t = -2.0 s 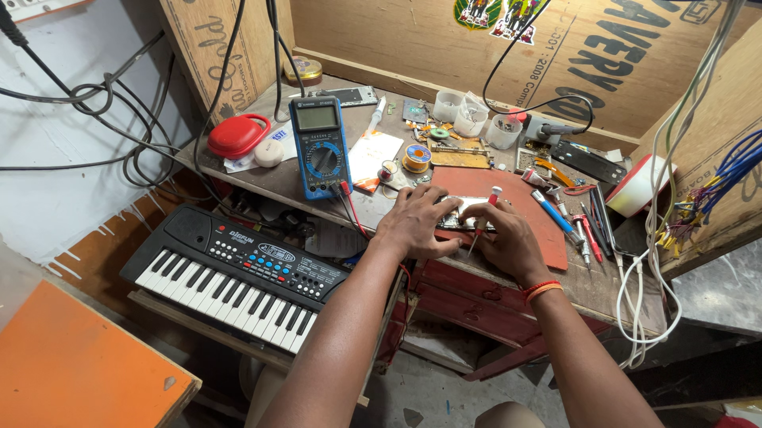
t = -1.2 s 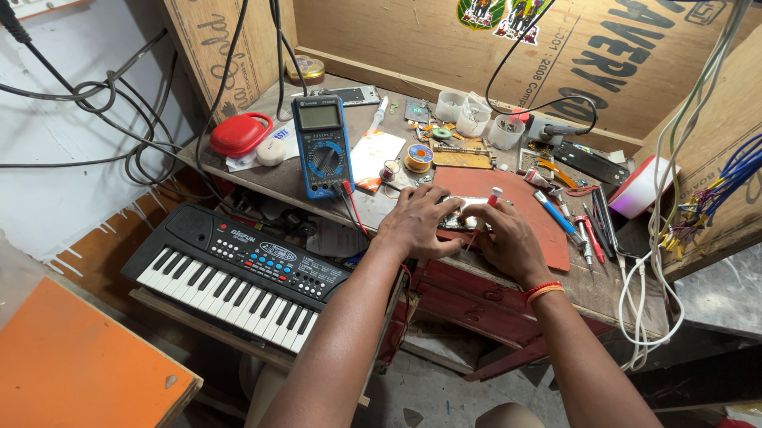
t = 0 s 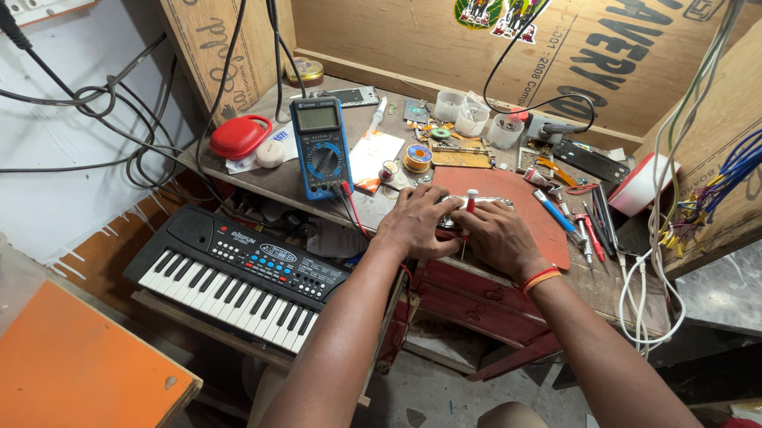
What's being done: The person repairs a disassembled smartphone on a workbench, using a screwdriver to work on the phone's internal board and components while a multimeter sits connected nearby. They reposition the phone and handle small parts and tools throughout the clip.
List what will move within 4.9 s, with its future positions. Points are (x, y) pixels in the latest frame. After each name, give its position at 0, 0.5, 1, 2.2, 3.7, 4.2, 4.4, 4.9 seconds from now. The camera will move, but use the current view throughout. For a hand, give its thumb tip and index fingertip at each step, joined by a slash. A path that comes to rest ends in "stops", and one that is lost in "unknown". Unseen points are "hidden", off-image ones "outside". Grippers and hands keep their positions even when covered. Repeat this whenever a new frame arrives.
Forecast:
red-handled precision screwdriver: (469, 215) (488, 202) (493, 202) (487, 204) (506, 204) (500, 199) stops
left hand: (454, 247)/(459, 201) (453, 244)/(456, 197) (446, 241)/(455, 215) stops
right hand: (460, 233)/(455, 216) (474, 217)/(471, 206) (478, 216)/(478, 206) (476, 220)/(474, 209) (495, 194)/(488, 189) (485, 194)/(478, 196) (485, 194)/(488, 193) (484, 195)/(486, 195)

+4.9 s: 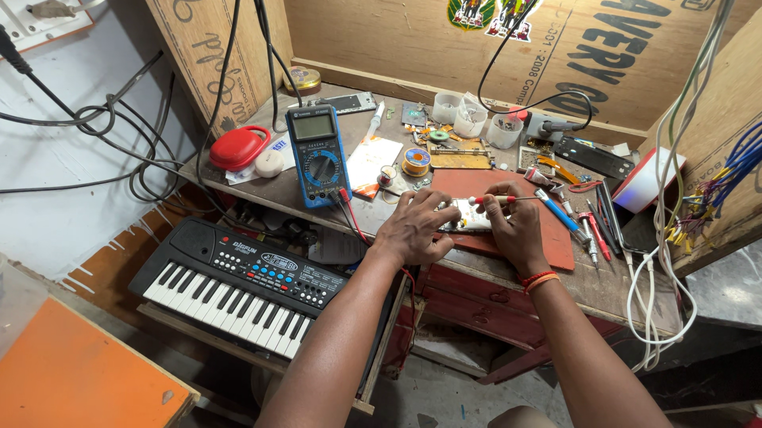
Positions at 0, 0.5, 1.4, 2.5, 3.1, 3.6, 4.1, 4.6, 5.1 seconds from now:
red-handled precision screwdriver: (500, 199) (501, 199) (472, 193) hidden hidden hidden hidden (473, 192) (475, 194)
disassembled smartphone: (472, 215) (470, 216) (454, 209) (446, 204) (441, 210) (442, 211) (444, 207) stops
left hand: (448, 242)/(454, 214) (448, 241)/(455, 217) (438, 230)/(446, 205) (431, 222)/(440, 199) (426, 230)/(435, 208) (431, 234)/(437, 207) (433, 230)/(440, 204) (431, 220)/(422, 163) (435, 224)/(432, 185)
right hand: (487, 196)/(489, 196) (486, 196)/(487, 196) (457, 199)/(460, 185) (453, 190)/(457, 179) (448, 199)/(451, 186) (451, 199)/(453, 186) (452, 192)/(457, 181) (465, 187)/(468, 182) (458, 197)/(458, 198)

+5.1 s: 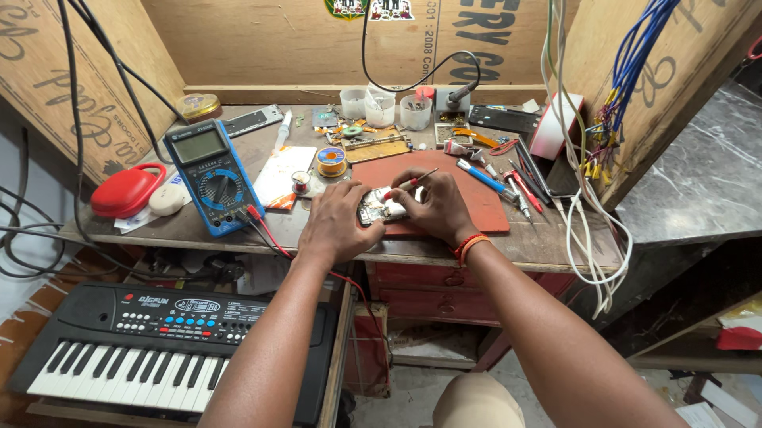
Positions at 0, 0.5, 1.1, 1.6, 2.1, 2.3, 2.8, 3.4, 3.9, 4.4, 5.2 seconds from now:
red-handled precision screwdriver: (408, 184) (404, 192) (409, 190) (411, 189) (418, 180) (416, 186) (416, 187) (427, 175) (428, 168) stops
right hand: (393, 192)/(394, 193) (392, 198)/(391, 195) (396, 194)/(395, 196) (399, 194)/(398, 195) (403, 186)/(403, 186) (400, 190)/(400, 190) (402, 196)/(403, 198) (409, 182)/(411, 187) (411, 165)/(415, 166) stops

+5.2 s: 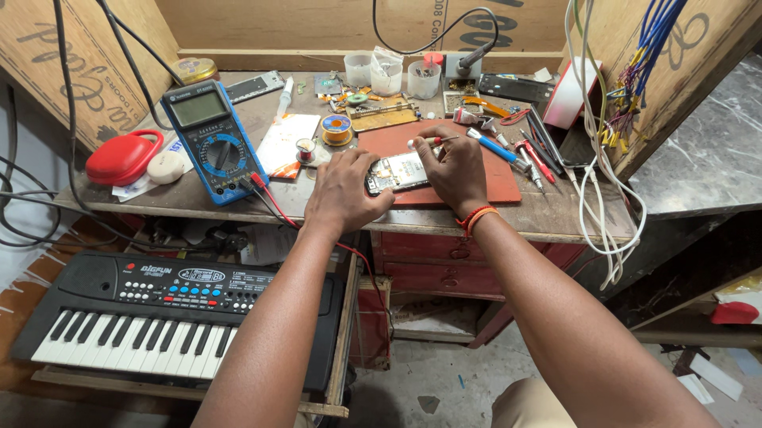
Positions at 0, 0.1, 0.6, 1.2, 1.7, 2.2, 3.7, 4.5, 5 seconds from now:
red-handled precision screwdriver: (435, 141) (434, 141) (480, 121) (481, 122) (480, 121) (479, 124) (470, 131) stops
right hand: (415, 139)/(418, 143) (415, 138)/(417, 141) (467, 111)/(464, 111) (474, 111)/(469, 110) (471, 108)/(466, 109) (467, 112)/(463, 118) (448, 119)/(451, 126) stops

